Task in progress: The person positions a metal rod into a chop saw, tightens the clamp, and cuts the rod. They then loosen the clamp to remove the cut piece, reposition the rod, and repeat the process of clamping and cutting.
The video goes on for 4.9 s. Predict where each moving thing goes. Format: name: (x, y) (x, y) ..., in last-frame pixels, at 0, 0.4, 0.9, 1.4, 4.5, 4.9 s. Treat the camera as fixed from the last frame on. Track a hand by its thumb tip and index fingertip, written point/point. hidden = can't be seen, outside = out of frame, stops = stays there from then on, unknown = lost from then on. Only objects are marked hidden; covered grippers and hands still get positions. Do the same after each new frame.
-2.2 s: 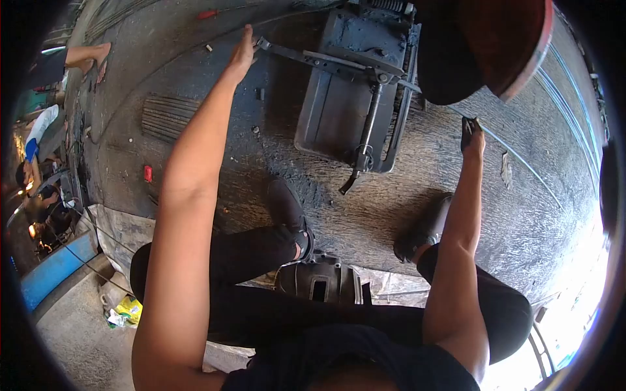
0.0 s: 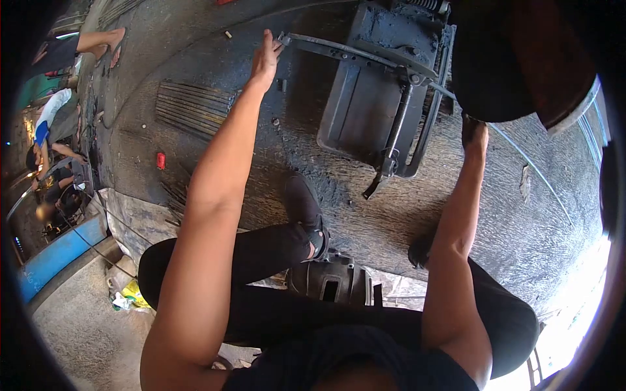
long thin metal rod: (491, 125) (489, 123) (489, 123) (493, 127) (510, 143) (510, 143)
metal clamp screw with crank handle: (379, 178) (379, 178) (379, 178) (379, 178) hidden (373, 157)
left hand: (264, 29)/(274, 40) (243, 28)/(263, 35) (257, 29)/(274, 40) (263, 23)/(266, 33) unknown

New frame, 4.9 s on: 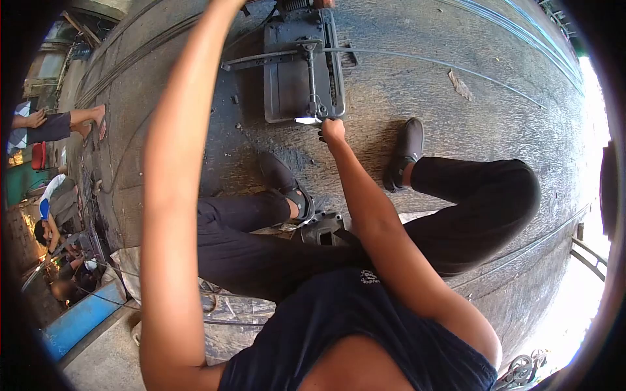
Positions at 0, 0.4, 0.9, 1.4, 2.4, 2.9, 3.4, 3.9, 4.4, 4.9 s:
chop saw head with red guard and handle: (318, 4) (318, 4) (318, 4) (318, 4) hidden hidden (304, 5) (300, 11) (293, 15) (295, 23)
left hand: outside (305, 119)/(294, 126) (313, 122)/(298, 129) (318, 120)/(302, 128) unknown
right hand: (326, 118)/(324, 124) (323, 121)/(320, 127) (318, 125)/(317, 128) (315, 127)/(306, 131) unknown

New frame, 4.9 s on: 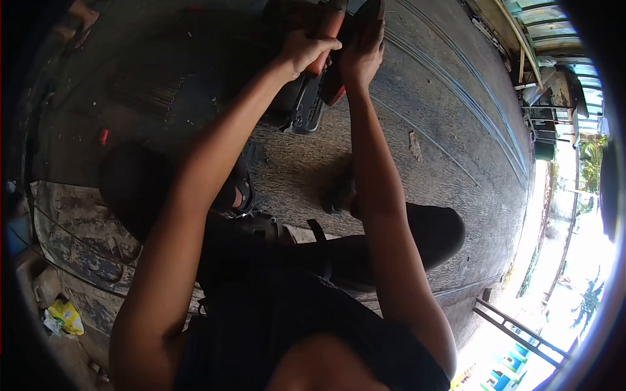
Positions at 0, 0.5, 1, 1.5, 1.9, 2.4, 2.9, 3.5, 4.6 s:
left hand: (341, 44)/(334, 49) (338, 49)/(332, 51) (337, 49)/(331, 52) (335, 48)/(327, 55) (335, 48)/(327, 50) (335, 51)/(327, 53) (336, 52)/(330, 51) (335, 54)/(331, 53) (334, 54)/(326, 58)
right hand: (359, 35)/(387, 17) (355, 38)/(382, 20) (357, 37)/(386, 18) (349, 41)/(378, 25) (351, 41)/(378, 26) (355, 41)/(376, 27) (356, 38)/(375, 23) stops

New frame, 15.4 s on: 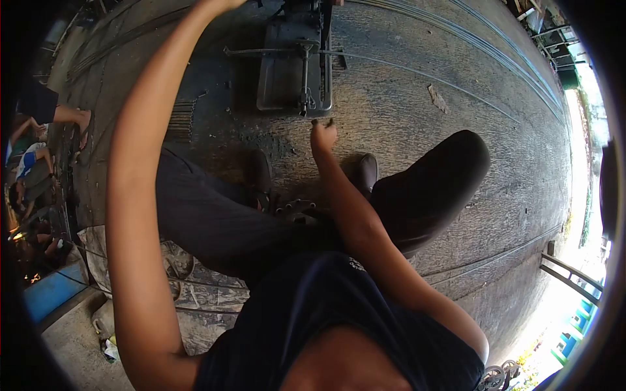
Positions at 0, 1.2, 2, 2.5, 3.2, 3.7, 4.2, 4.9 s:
short metal rod piece: (274, 51) (274, 51) (266, 48) (263, 38) (267, 51) (270, 50) (264, 51) (261, 61)

